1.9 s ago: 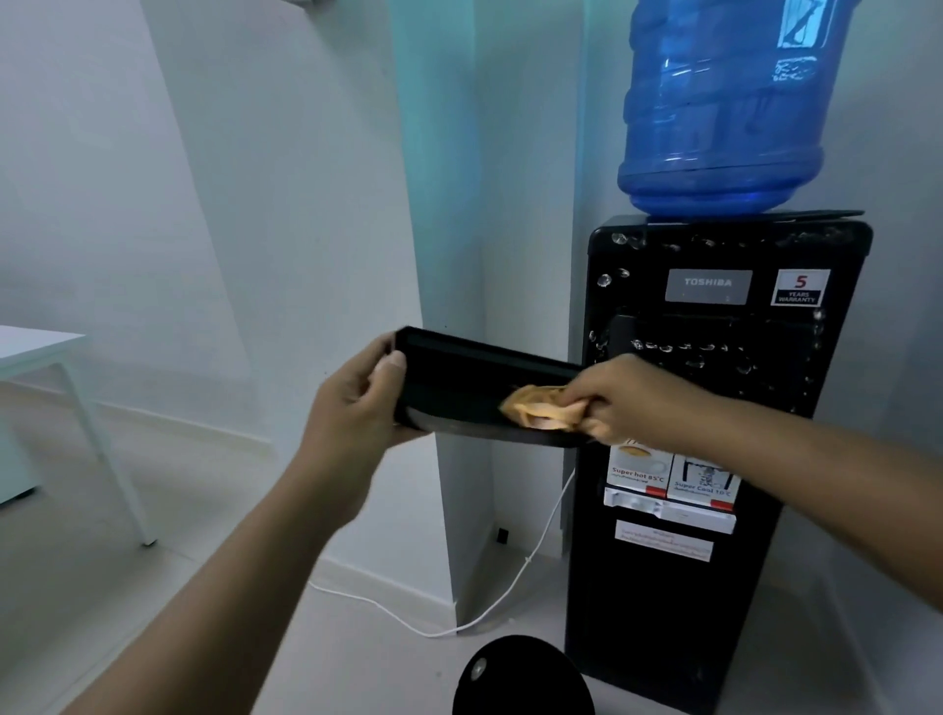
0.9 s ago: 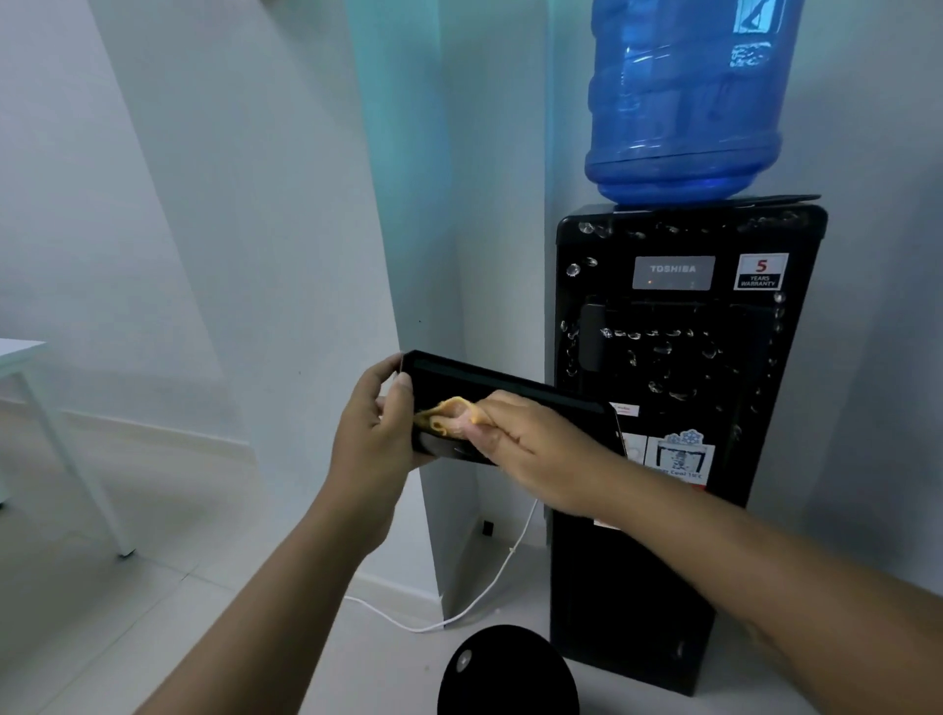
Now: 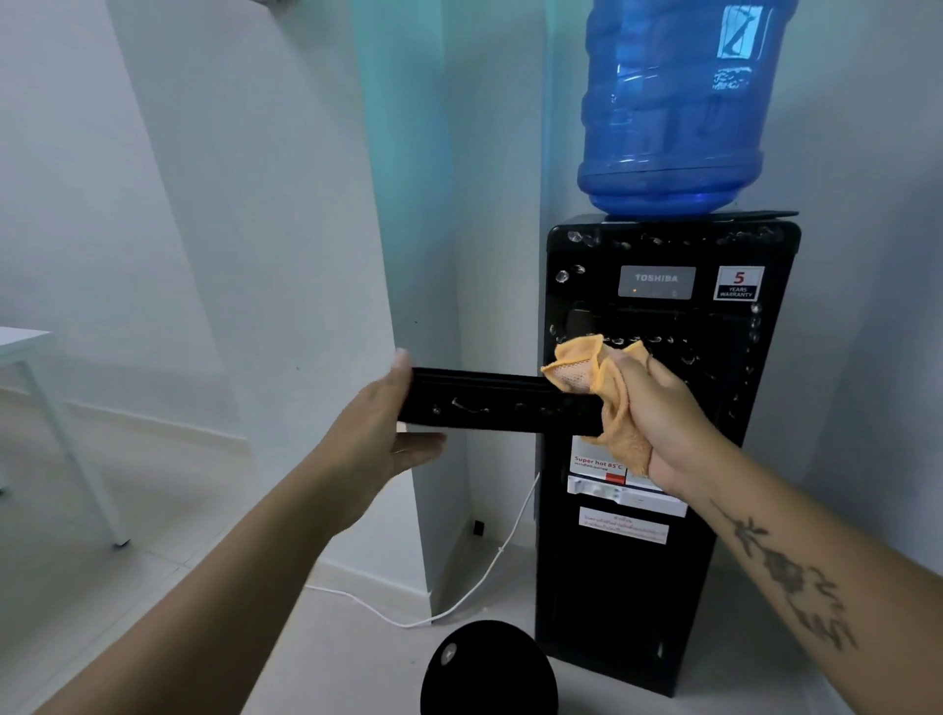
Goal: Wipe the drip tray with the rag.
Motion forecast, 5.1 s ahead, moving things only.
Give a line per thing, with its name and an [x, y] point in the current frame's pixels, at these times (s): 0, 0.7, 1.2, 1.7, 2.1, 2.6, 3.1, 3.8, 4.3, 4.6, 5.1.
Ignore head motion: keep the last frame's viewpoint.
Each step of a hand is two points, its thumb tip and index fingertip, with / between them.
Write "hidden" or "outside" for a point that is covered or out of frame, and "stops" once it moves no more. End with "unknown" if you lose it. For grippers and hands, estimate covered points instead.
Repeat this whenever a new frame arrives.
black plastic drip tray: [501, 402] [580, 376] [475, 363] [513, 359] [595, 341] [493, 394] [544, 382] [532, 395] [639, 385] [616, 360] [483, 367]
orange rag: [604, 391] [506, 376] [564, 331] [573, 361] [490, 392] [542, 404] [605, 387] [633, 401] [562, 375] [533, 363] [575, 356]
left hand: [412, 363]/[432, 377] [466, 424]/[457, 392] [467, 410]/[452, 383] [464, 420]/[452, 391] [486, 435]/[469, 416] [490, 434]/[498, 389] [466, 425]/[472, 385] [479, 432]/[447, 330] [512, 421]/[487, 351] [503, 398]/[463, 341] [516, 411]/[472, 341]
right hand: [612, 348]/[592, 355] [471, 420]/[461, 388] [525, 365]/[503, 332] [557, 333]/[553, 284] [495, 389]/[477, 352] [527, 361]/[550, 369] [598, 332]/[617, 347] [607, 322]/[637, 367] [477, 365]/[455, 336] [481, 387]/[467, 331] [518, 340]/[505, 298]

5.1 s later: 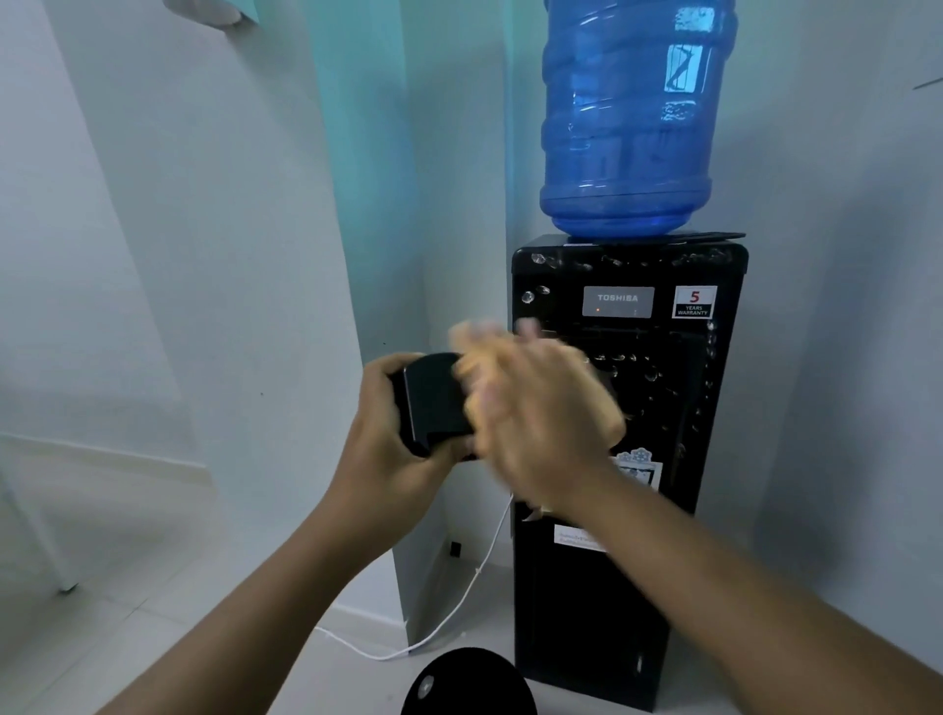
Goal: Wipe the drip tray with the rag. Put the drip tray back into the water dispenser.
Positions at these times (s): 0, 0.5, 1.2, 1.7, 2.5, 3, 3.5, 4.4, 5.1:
black plastic drip tray: [446, 398] [483, 396] [486, 421] [496, 435] [484, 478] [488, 507] [544, 517] [605, 547] [599, 521]
orange rag: [538, 383] [565, 404] [580, 461] [581, 474] [538, 445] [490, 464] [495, 530] [702, 607] [662, 581]
left hand: [481, 441]/[434, 373] [468, 439]/[419, 361] [430, 423]/[413, 404] [450, 441]/[423, 373] [413, 445]/[429, 472] [430, 451]/[443, 481] [464, 479]/[471, 509] [529, 502]/[546, 527] [537, 485]/[545, 505]
right hand: [480, 370]/[467, 327] [549, 343]/[546, 312] [564, 384]/[561, 360] [582, 391]/[573, 404] [549, 456]/[581, 439] [498, 476]/[512, 457] [500, 533]/[491, 526] [707, 534]/[692, 574] [677, 518]/[664, 553]

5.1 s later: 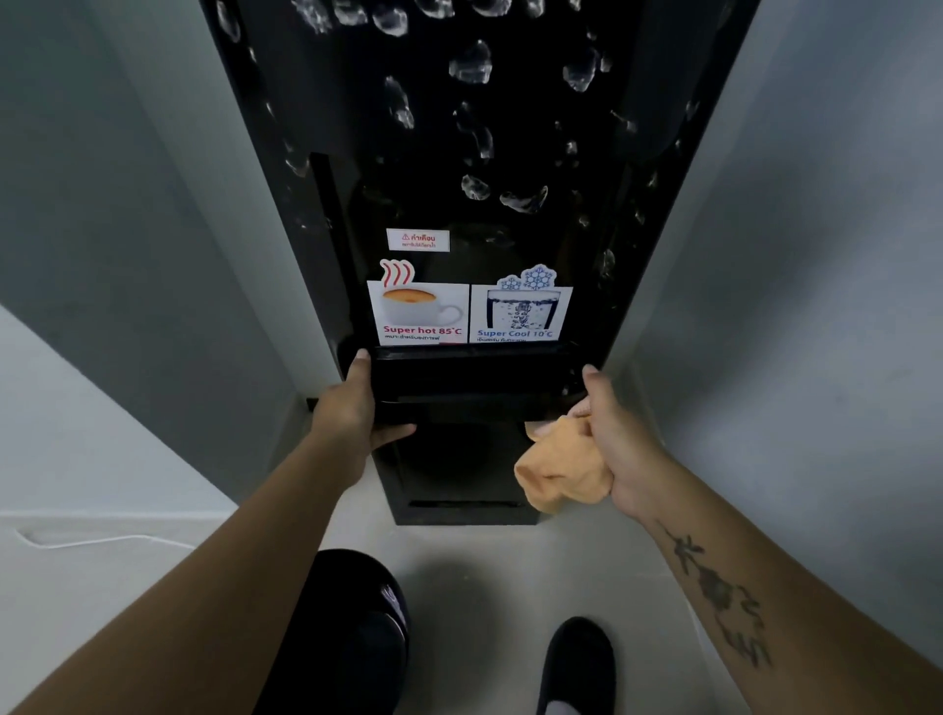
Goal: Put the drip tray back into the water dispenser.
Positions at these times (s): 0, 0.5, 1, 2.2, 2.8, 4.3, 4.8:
orange rag: [563, 466] [567, 338] [451, 389] hidden hidden outside hidden
left hand: [367, 348]/[389, 373] [350, 385]/[381, 395] [343, 395]/[384, 405] unknown
right hand: [588, 372]/[566, 425] [549, 359]/[551, 326] [483, 390]/[488, 397] unknown

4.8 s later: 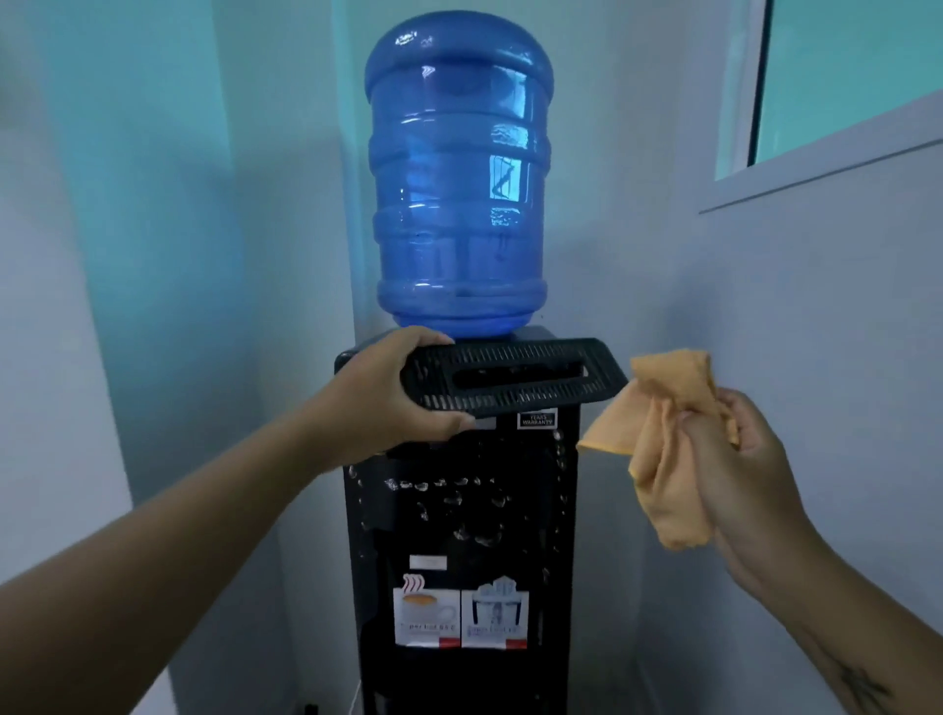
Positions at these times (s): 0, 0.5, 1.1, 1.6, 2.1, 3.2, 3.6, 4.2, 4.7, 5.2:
orange rag: [666, 439] outside [510, 659] [442, 710] [500, 696] [425, 711] [414, 711] outside outside outside
black slotted drip tray grille: [513, 376] outside [426, 707] outside outside outside outside [440, 713] [455, 681] [455, 686]
left hand: [476, 427]/[457, 353] outside/[399, 672] outside outside outside outside outside [380, 700]/outside [387, 662]/[368, 693] [409, 696]/[397, 663]
right hand: [687, 408]/[678, 401] [582, 669]/[582, 675] [510, 678]/[510, 635] [432, 706]/[436, 695] [500, 675]/[505, 659] [404, 705]/[427, 686] outside [523, 707]/[517, 684] outside/[523, 667] outside/[523, 671]

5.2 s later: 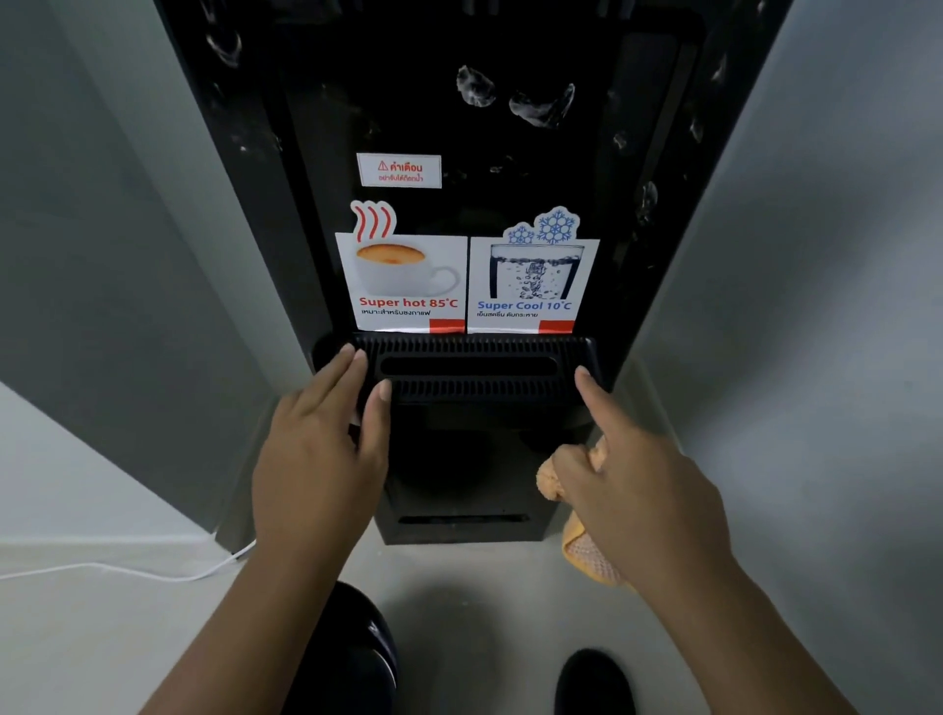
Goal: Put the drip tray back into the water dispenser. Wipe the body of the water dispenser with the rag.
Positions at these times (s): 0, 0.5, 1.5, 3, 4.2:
orange rag: [578, 509] [538, 362] [423, 336] hidden hidden
left hand: [386, 386]/[364, 345] [303, 405]/[349, 388] [329, 405]/[365, 396] unknown
right hand: [578, 438]/[579, 350] [475, 369]/[481, 342] [362, 391]/[342, 357] unknown

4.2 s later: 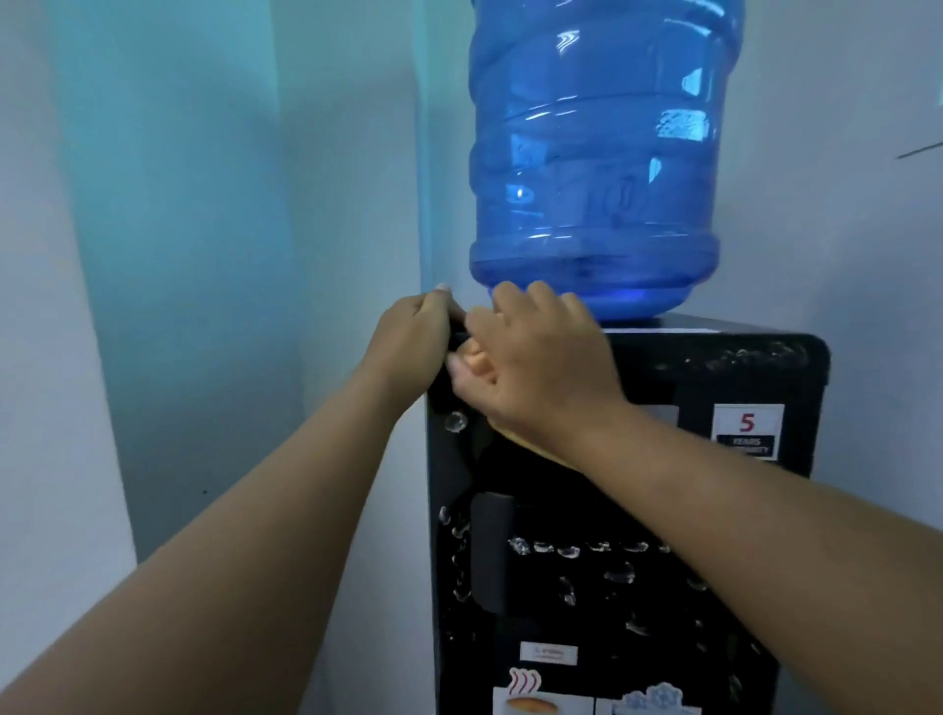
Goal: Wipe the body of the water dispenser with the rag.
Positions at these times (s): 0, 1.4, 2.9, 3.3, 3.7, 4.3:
orange rag: [483, 369] [607, 414] [561, 392] [543, 402] [520, 413] [593, 420]
left hand: [441, 289]/[467, 334] [456, 285]/[491, 318] [436, 307]/[491, 323] [426, 301]/[481, 325] [435, 290]/[485, 321] [443, 283]/[484, 320]
right hand: [465, 352]/[491, 342] [566, 340]/[594, 349] [574, 424]/[533, 393] [549, 421]/[501, 416] [539, 433]/[502, 427] [620, 441]/[575, 444]

